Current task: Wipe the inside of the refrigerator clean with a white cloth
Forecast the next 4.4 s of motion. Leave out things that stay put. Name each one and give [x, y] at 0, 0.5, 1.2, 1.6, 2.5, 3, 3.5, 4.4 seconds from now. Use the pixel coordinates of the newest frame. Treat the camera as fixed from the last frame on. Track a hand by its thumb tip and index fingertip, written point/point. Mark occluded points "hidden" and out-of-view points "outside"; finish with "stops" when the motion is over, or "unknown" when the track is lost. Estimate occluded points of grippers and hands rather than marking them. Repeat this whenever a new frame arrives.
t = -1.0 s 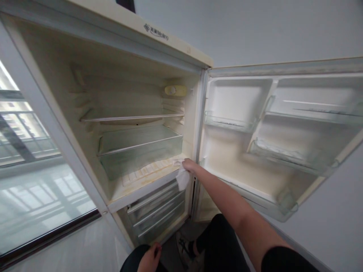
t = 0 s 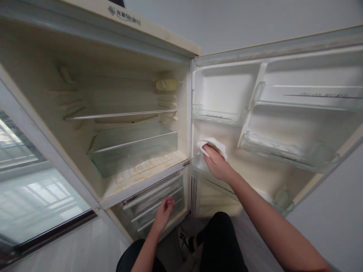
white cloth: [213, 147] [195, 156] [194, 153] [191, 155] [202, 142] [208, 135] [218, 145] [200, 162]
left hand: [174, 201]/[173, 200] [195, 164]/[192, 156] [195, 162]/[194, 158] [194, 160]/[193, 156] [193, 163]/[190, 154] stops
right hand: [203, 156]/[197, 149] [194, 151]/[189, 149] [190, 157]/[192, 153] [192, 161]/[192, 161] unknown

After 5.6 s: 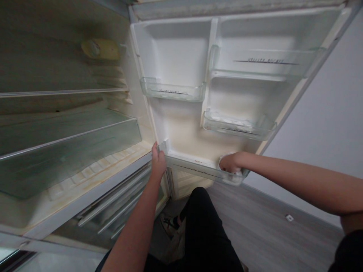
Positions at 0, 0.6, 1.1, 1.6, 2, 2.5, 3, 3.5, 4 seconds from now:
white cloth: [228, 168] [174, 150] [157, 150] [158, 151] [181, 160] [208, 165] [251, 168] [226, 147] [176, 122]
left hand: [162, 149]/[157, 141] [162, 149]/[157, 142] [152, 168]/[153, 164] [155, 174]/[157, 172] [151, 167]/[149, 164] [167, 154]/[158, 144] stops
right hand: [233, 174]/[228, 175] [175, 148]/[171, 148] [153, 162]/[153, 157] [156, 165]/[154, 157] [183, 167]/[180, 161] [211, 173]/[209, 167] [254, 176]/[249, 176] [231, 156]/[223, 151] [182, 130]/[177, 118]

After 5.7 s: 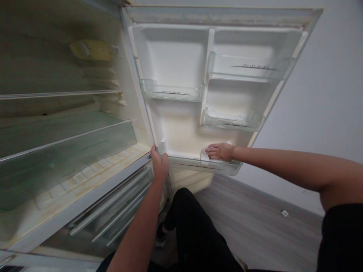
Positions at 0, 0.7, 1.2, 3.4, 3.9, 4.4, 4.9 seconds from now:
white cloth: [205, 148] [169, 141] [162, 113] hidden [160, 113] [159, 111] [158, 109]

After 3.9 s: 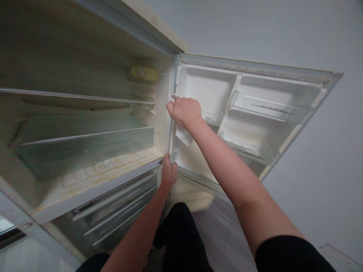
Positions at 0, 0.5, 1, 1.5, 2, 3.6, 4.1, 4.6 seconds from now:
white cloth: [183, 128] [182, 127] [182, 125] [212, 133] [205, 124] [180, 116] [187, 126] hidden

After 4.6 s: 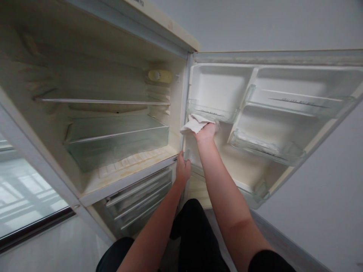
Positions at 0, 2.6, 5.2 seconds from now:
white cloth: hidden [228, 92] [224, 198]
left hand: [187, 161]/[183, 151] [188, 161]/[183, 152] [188, 211]/[188, 215]

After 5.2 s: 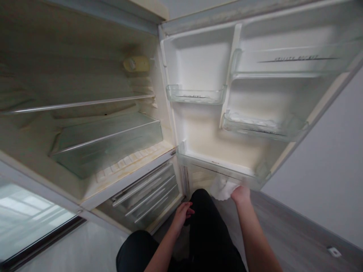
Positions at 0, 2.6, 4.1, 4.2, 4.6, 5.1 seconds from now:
white cloth: [224, 187] hidden [282, 44] hidden hidden hidden
left hand: [190, 202]/[191, 205] [183, 153]/[177, 143] stops

